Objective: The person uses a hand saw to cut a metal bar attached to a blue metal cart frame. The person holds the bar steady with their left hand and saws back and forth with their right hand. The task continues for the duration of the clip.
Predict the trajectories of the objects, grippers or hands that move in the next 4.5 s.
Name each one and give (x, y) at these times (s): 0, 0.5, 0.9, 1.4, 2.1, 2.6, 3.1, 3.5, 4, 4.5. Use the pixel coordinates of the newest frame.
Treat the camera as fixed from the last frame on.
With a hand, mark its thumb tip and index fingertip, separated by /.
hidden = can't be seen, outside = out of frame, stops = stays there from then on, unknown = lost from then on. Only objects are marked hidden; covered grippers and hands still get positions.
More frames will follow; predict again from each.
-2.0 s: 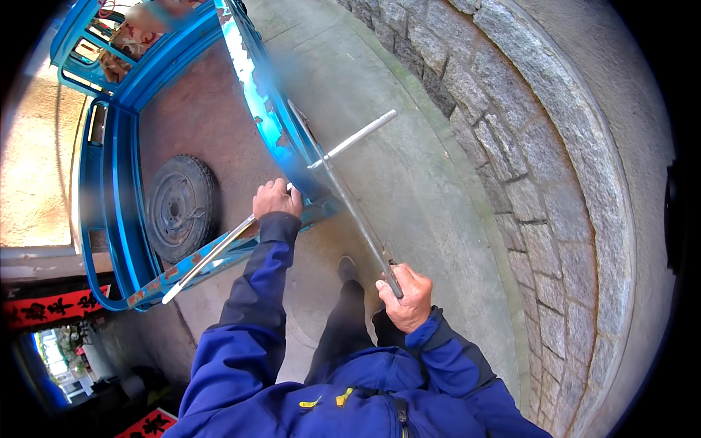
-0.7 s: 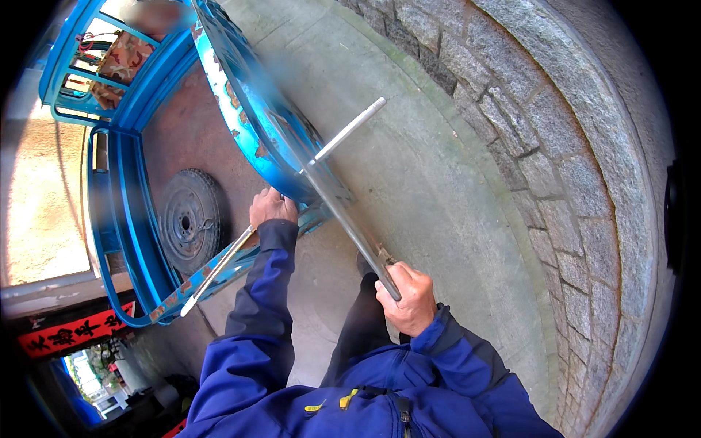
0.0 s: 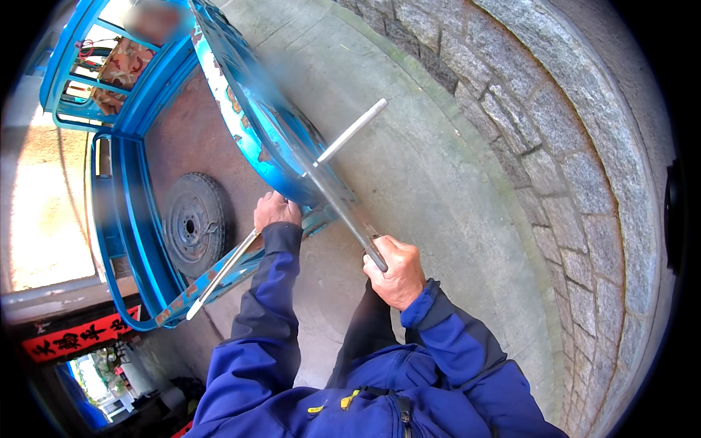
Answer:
metal-framed hacksaw: (323, 186) (345, 198) (340, 186) (345, 182) (346, 173) (338, 169) (342, 169) (345, 169) (334, 163) (338, 172)
right hand: (368, 260)/(379, 257) (397, 288)/(401, 284) (385, 269)/(390, 267) (392, 272)/(397, 270) (392, 260)/(397, 260) (382, 253)/(387, 250) (389, 253)/(393, 253) (389, 255)/(394, 254) (380, 243)/(384, 243) (384, 257)/(388, 257)

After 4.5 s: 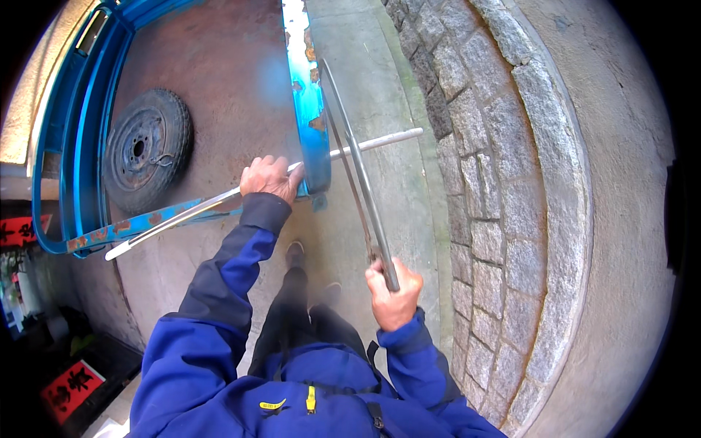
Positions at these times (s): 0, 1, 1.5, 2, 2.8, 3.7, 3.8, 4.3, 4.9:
metal-framed hacksaw: (360, 173) (348, 162) (349, 162) (353, 168) (364, 197) (359, 166) (361, 176) (357, 168) (360, 174)
right hand: (373, 271)/(375, 272) (364, 256)/(369, 257) (364, 253)/(367, 255) (362, 251)/(367, 253) (374, 300)/(379, 300) (368, 255)/(372, 257) (371, 272)/(375, 272) (367, 248)/(370, 248) (369, 255)/(373, 257)

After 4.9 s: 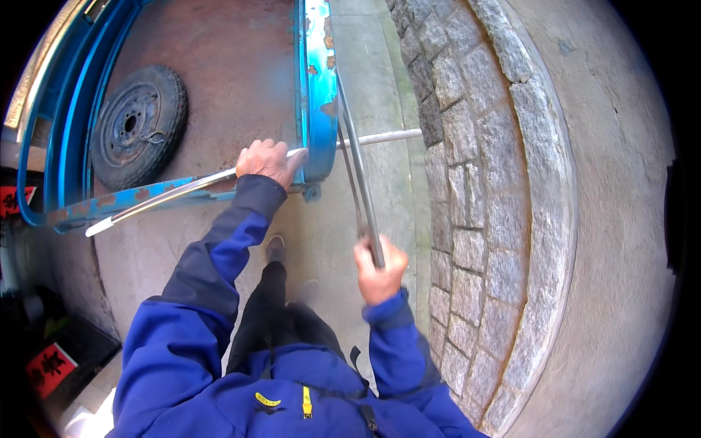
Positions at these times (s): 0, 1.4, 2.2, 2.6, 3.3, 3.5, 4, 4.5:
metal-framed hacksaw: (358, 166) (363, 171) (363, 183) (359, 169) (364, 180) (361, 175) (366, 171) (365, 178)
right hand: (361, 249)/(365, 251) (364, 262)/(368, 261) (366, 279)/(370, 278) (362, 255)/(365, 255) (366, 277)/(370, 277) (360, 246)/(365, 246) (367, 258)/(370, 258) (368, 272)/(373, 274)

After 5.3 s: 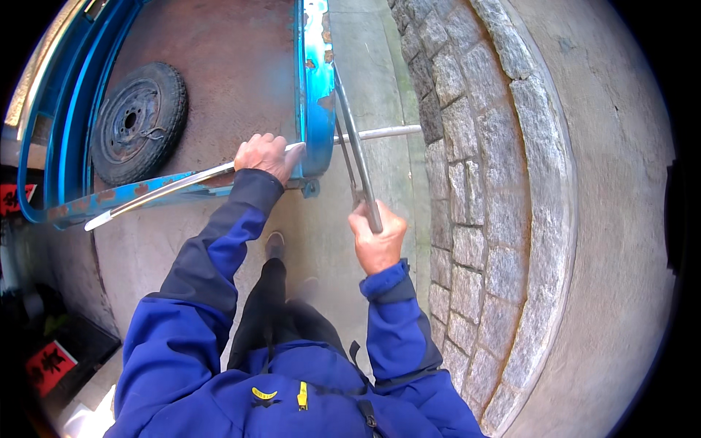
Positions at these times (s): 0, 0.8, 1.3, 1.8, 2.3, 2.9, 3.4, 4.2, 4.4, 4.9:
metal-framed hacksaw: (355, 147) (357, 160) (359, 163) (361, 169) (363, 172) (353, 131) (359, 177) (361, 164) (360, 173) (376, 167)
right hand: (357, 220)/(359, 222) (360, 241)/(364, 242) (359, 242)/(363, 244) (364, 260)/(369, 259) (362, 272)/(367, 272) (351, 215)/(355, 217) (362, 278)/(367, 276) (363, 254)/(367, 253) (365, 271)/(370, 270) (377, 279)/(382, 276)

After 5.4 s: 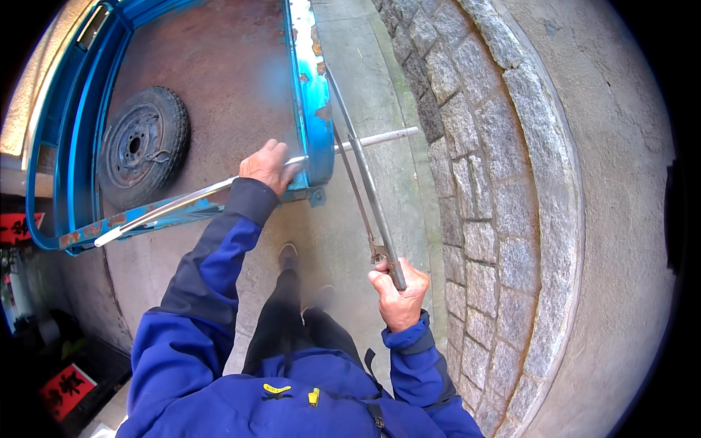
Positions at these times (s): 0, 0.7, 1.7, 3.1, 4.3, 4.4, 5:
metal-framed hacksaw: (365, 175) (359, 197) (337, 188) (335, 191) (329, 166) (332, 165) (335, 187)
left hand: (297, 164)/(283, 162) (297, 160)/(283, 163) (289, 160)/(283, 158) (288, 158)/(285, 155) stops
right hand: (375, 273)/(380, 271) (366, 277)/(373, 275) (355, 277)/(365, 278) (360, 292)/(370, 286) (342, 270)/(356, 258) (347, 265)/(361, 260) (361, 284)/(374, 285)

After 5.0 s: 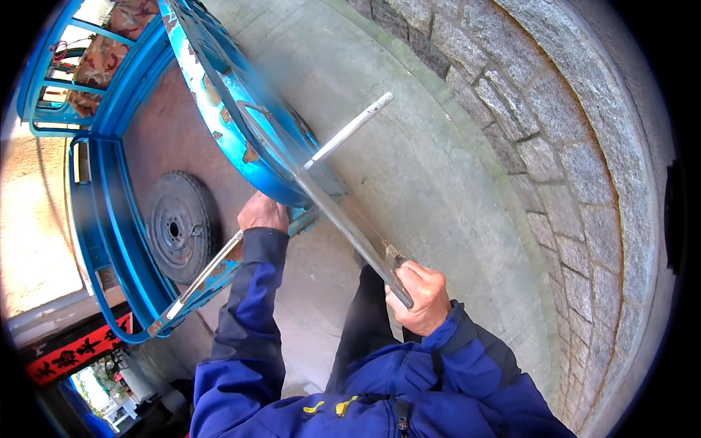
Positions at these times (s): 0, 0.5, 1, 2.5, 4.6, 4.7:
metal-framed hacksaw: (323, 201) (306, 185) (314, 193) (316, 202) (319, 195) (317, 188)
left hand: (278, 191)/(279, 188) (277, 190)/(277, 188) (275, 192)/(276, 187) (315, 208)/(291, 180) stops
right hand: (392, 288)/(403, 286) (369, 274)/(376, 261) (381, 280)/(391, 279) (389, 291)/(397, 286) (391, 279)/(401, 275) (384, 271)/(396, 266)

